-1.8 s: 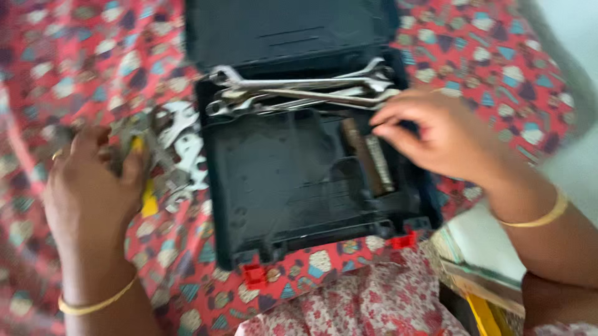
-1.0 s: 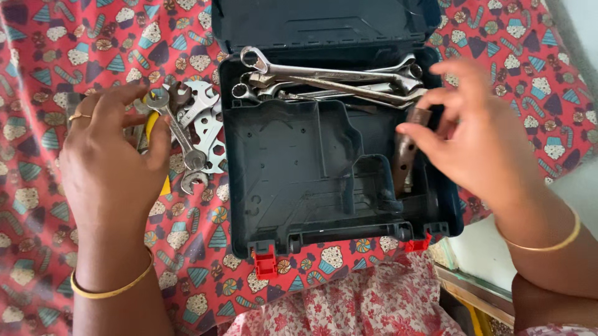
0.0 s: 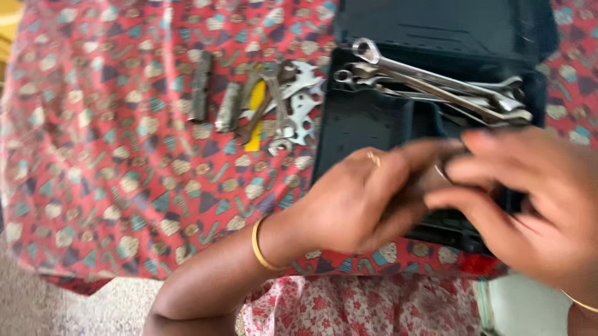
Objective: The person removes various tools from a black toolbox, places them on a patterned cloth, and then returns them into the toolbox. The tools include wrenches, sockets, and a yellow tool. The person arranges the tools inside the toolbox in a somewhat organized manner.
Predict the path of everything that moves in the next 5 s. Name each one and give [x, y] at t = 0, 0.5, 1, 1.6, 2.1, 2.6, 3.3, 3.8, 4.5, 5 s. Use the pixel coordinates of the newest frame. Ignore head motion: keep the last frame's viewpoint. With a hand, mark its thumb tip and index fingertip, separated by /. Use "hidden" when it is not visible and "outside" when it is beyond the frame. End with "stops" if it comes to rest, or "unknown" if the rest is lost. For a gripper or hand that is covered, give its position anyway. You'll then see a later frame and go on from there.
rusty brown tubular socket wrench: [425, 182] [271, 74] [253, 83] [230, 96] stops
short silver tubular socket: [501, 183] [501, 183] [485, 178] [374, 134] [297, 108] [245, 91] stops
bunch of long ring spanners: [435, 89] [435, 89] [435, 89] [435, 89] [435, 89] [414, 86] [405, 91] [437, 68] [260, 73] [281, 79]
left hand: [433, 208]/[440, 139] [257, 78]/[247, 67] [283, 78]/[278, 52] [373, 151]/[374, 104] [304, 97]/[296, 71] [450, 122]/[467, 80] [422, 108]/[442, 88] [439, 75]/[470, 46] [289, 34]/outside outside
right hand: [461, 183]/[472, 146] [515, 141]/[530, 121] [473, 173]/[488, 154] [399, 162]/[421, 122] [574, 35]/outside [525, 28]/outside [528, 30]/[543, 5] [523, 32]/[531, 8] [535, 28]/[535, 11] unknown

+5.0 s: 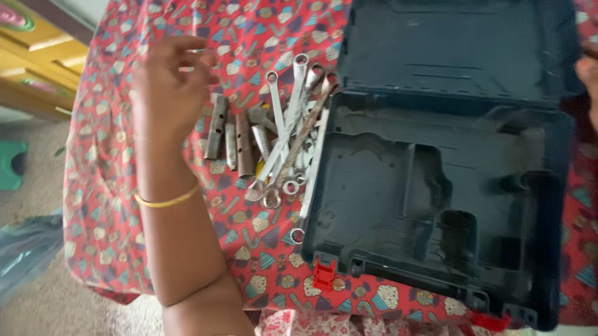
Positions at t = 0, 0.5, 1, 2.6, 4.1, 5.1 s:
rusty brown tubular socket wrench: [244, 145] [244, 145] [244, 145] [244, 145] [239, 178] [507, 212]
long grey tubular socket wrench with two holes: [216, 128] [209, 131] [540, 184] [475, 217] stops
short worn whitish tubular socket: [231, 146] [231, 146] [231, 146] [238, 143] [223, 169] [223, 169]
left hand: [203, 68]/[201, 47] [219, 93]/[209, 80] [481, 163]/[508, 114] [234, 148]/[230, 120] [244, 162]/[245, 133] [522, 168]/[518, 157]

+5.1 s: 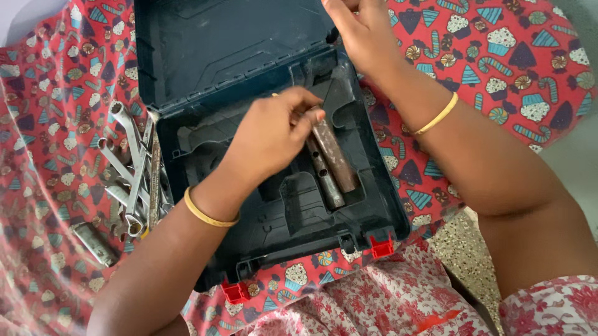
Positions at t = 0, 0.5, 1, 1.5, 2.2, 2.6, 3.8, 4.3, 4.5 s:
slim silver ring spanner: [131, 177] [131, 177] [131, 177] [73, 196] [56, 234] [54, 241] [208, 111] [254, 131] [254, 131]
large silver ring spanner: [137, 154] [137, 154] [137, 154] [137, 154] [137, 154] [137, 154] [137, 154] [137, 154] [147, 181]
left hand: [320, 113]/[318, 103] [251, 130]/[271, 65] [77, 160]/[54, 156] [46, 152]/outside [56, 194]/[54, 181] [19, 204]/[39, 190] [147, 117]/[147, 109] [113, 137]/[89, 120] [135, 142]/[106, 125]
right hand: outside/[347, 20] [333, 5]/outside [356, 13]/[360, 6] unknown

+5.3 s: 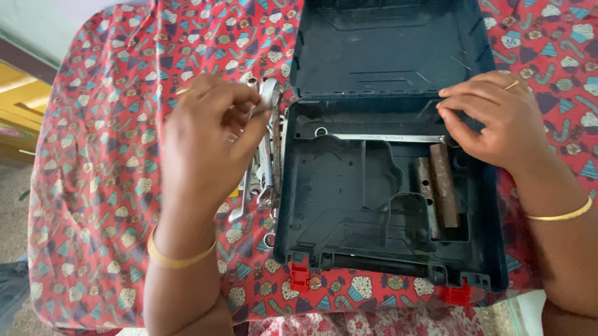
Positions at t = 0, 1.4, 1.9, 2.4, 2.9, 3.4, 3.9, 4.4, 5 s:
short worn whitish tubular socket: [183, 183] [183, 183] [183, 183] [183, 183] [183, 183] [183, 183] [183, 183] [190, 186] [454, 164]
large silver ring spanner: [255, 149] [387, 130] stops
silver offset ring spanner: [261, 139] [261, 139] [261, 139] [249, 139] [227, 99] [362, 109] [387, 129] stops
left hand: [263, 115]/[253, 101] [293, 125]/[326, 97] [249, 96]/[243, 78] [241, 85]/[227, 77] [205, 72]/[192, 62] [312, 104]/[305, 82] [307, 118]/[315, 106] [192, 162]/[179, 162] [448, 150]/[448, 117]
right hand: [443, 109]/[446, 108] [460, 105]/[476, 72] [477, 84]/[503, 61] [460, 96]/[495, 67] [460, 91]/[488, 51] [472, 84]/[496, 53] [461, 97]/[485, 77] [435, 102]/[468, 68] [461, 89]/[503, 45]

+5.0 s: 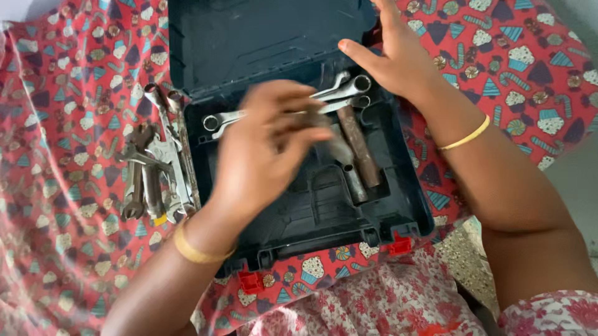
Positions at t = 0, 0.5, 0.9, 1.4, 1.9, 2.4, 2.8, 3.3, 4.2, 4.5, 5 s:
short worn whitish tubular socket: [332, 138] [344, 169] stops
tarnished silver ring spanner: [170, 140] [170, 140] [170, 140] [97, 146] outside [206, 88] [247, 91] [274, 102] stops
long rusty ring spanner: [187, 157] [187, 157] [187, 157] [187, 157] [187, 157] [187, 157] [187, 157] [187, 157] [151, 178] [90, 185] [81, 136]
left hand: [319, 127]/[308, 93] [221, 104]/[225, 93] [162, 101]/[146, 95] [75, 85]/outside outside [160, 78]/[133, 71] [187, 94]/[144, 68] [190, 121]/[190, 107] [117, 111]/[102, 88] [39, 177]/outside [28, 173]/outside
right hand: [344, 47]/outside [366, 62]/[381, 4] [392, 64]/[397, 54] [376, 60]/[396, 65] [377, 62]/[402, 70] [374, 67]/[396, 71] [370, 66]/[385, 66] [365, 64]/[375, 59] [389, 56]/[406, 56] [373, 59]/[390, 59] [361, 63]/[377, 54]

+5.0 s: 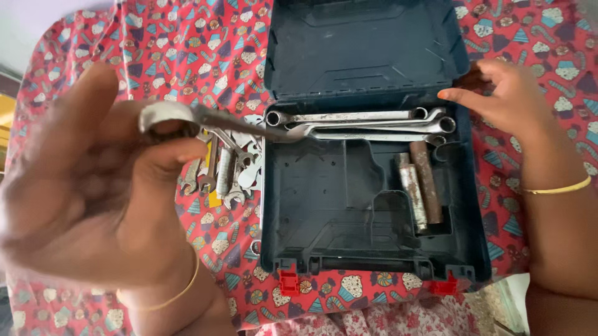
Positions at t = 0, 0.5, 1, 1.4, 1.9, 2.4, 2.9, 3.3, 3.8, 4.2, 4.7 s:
long rusty ring spanner: [234, 124] [369, 102] [362, 114] [359, 123] stops
small grey open-ended spanner: [229, 143] [229, 143] [229, 143] [229, 143] [238, 147] [221, 120] [314, 199] stops
dark rusty open-ended spanner: [211, 163] [211, 163] [211, 163] [211, 163] [211, 163] [211, 163] [211, 163] [211, 163] [221, 129] [228, 121] [273, 176]
left hand: [182, 148]/[114, 106] [292, 104]/[288, 76] [293, 113]/[294, 103] [209, 119]/[189, 110] [230, 128]/[211, 118] [220, 116]/[218, 104] [322, 169]/[324, 144] [288, 144]/[298, 124] [235, 132]/[212, 125] [237, 118]/[230, 105] [280, 140]/[286, 125]
right hand: [443, 97]/[460, 91] [447, 93]/[457, 81] [447, 94]/[468, 85] [440, 90]/[467, 38] [431, 103]/[446, 63] [429, 117]/[436, 69] [426, 119]/[436, 70] [431, 117]/[440, 68] [433, 113]/[442, 64] [434, 111]/[442, 63] [429, 115]/[439, 67]

